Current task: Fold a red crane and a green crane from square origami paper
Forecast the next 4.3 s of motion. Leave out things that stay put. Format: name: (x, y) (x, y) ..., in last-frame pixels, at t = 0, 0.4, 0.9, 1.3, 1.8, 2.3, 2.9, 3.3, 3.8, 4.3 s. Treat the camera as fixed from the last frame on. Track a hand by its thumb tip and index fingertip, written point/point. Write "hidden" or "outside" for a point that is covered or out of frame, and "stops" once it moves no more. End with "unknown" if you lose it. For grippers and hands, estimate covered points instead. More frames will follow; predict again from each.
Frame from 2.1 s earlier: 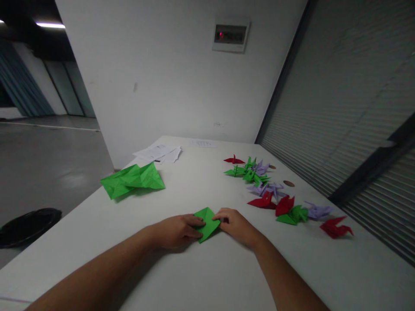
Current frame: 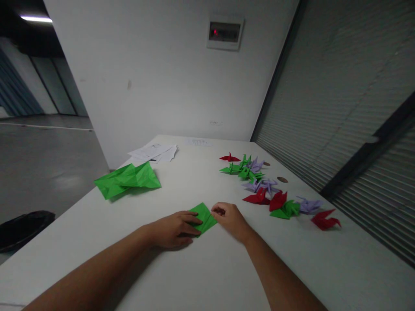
right hand: (212, 213)/(211, 216) (208, 219)/(206, 220) (212, 217)/(208, 215) (213, 218)/(208, 215) (212, 224)/(205, 222) (211, 220)/(206, 220) (212, 220)/(205, 219) (214, 214)/(209, 212) (213, 216)/(207, 215) (214, 223)/(203, 222)

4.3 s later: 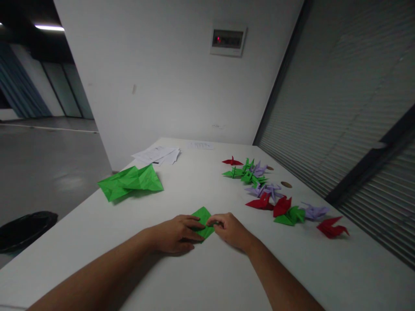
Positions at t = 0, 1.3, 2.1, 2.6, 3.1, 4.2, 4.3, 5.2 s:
left hand: (192, 250)/(205, 244) (183, 218)/(191, 215) (193, 231)/(201, 234) (191, 243)/(199, 243) (192, 243)/(201, 241) (189, 247)/(199, 242) stops
right hand: (217, 228)/(206, 227) (215, 235)/(199, 232) (215, 234)/(200, 233) (217, 234)/(201, 233) (219, 230)/(204, 223) (214, 240)/(199, 224) (214, 243)/(199, 234) (212, 224)/(208, 219)

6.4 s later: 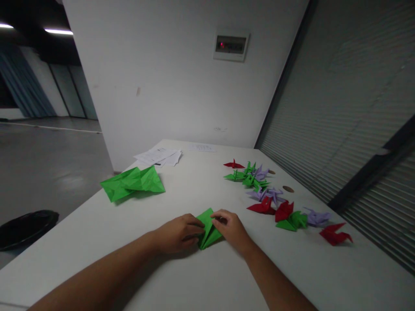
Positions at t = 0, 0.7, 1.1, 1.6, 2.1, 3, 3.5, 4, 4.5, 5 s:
partly folded green origami paper: (207, 229) (202, 224) (199, 219) (204, 230) stops
left hand: (197, 242)/(208, 236) (200, 229)/(204, 216) (198, 218)/(193, 208) (192, 222)/(198, 215) (199, 240)/(207, 240) (200, 247)/(205, 252) (197, 247)/(201, 253) (197, 249)/(207, 253) stops
right hand: (213, 220)/(210, 219) (202, 239)/(193, 222) (209, 220)/(211, 206) (208, 224)/(211, 215) (217, 224)/(215, 219) (216, 230)/(213, 232) (212, 228)/(215, 227) (212, 227)/(217, 227) (218, 225)/(217, 224) (222, 230)/(215, 229)

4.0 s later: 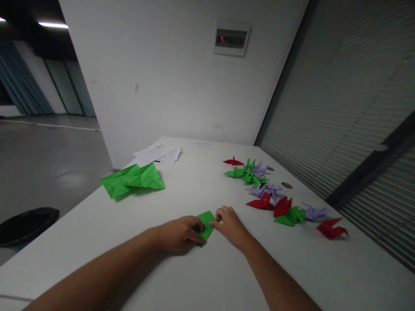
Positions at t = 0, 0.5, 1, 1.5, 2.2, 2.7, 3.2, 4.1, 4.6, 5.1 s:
left hand: (197, 243)/(207, 247) (199, 244)/(207, 248) (199, 244)/(207, 248) (198, 244)/(207, 249) (198, 244)/(207, 250) (198, 245)/(207, 249) (188, 218)/(194, 219) (192, 223)/(202, 224) (197, 225)/(208, 219) (200, 231)/(205, 232)
right hand: (212, 222)/(216, 222) (218, 220)/(217, 219) (221, 225)/(214, 224) (222, 230)/(211, 227) (223, 226)/(215, 227) (223, 230)/(211, 227) (222, 231)/(205, 225) (220, 232)/(203, 228) (220, 233)/(207, 233) (221, 233)/(203, 227)

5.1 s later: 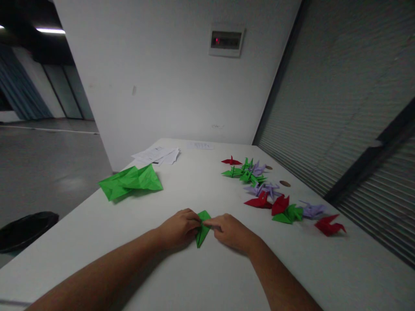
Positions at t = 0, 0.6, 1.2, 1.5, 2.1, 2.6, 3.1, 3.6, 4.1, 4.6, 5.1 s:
left hand: (197, 231)/(202, 232) (186, 248)/(197, 241) (187, 249)/(200, 243) stops
right hand: (217, 233)/(199, 227) (218, 232)/(202, 227) (218, 232)/(200, 222) (216, 234)/(199, 227) (212, 240)/(195, 224) (210, 238)/(198, 218) (209, 237)/(196, 220) (213, 241)/(200, 239) (216, 234)/(202, 229) (215, 223)/(207, 216) (214, 227)/(202, 219)

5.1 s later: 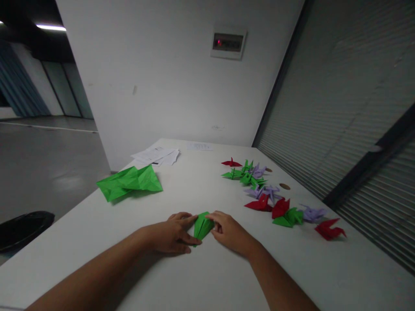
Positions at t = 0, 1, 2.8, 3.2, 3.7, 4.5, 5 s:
left hand: (187, 255)/(198, 244) (199, 259)/(206, 236) (193, 234)/(199, 219) (186, 231)/(198, 217) (187, 225)/(197, 213) stops
right hand: (215, 230)/(203, 221) (214, 232)/(213, 239) (212, 232)/(207, 228) (213, 232)/(202, 218) (211, 226)/(202, 219) (211, 223)/(205, 218) (210, 224)/(206, 219)

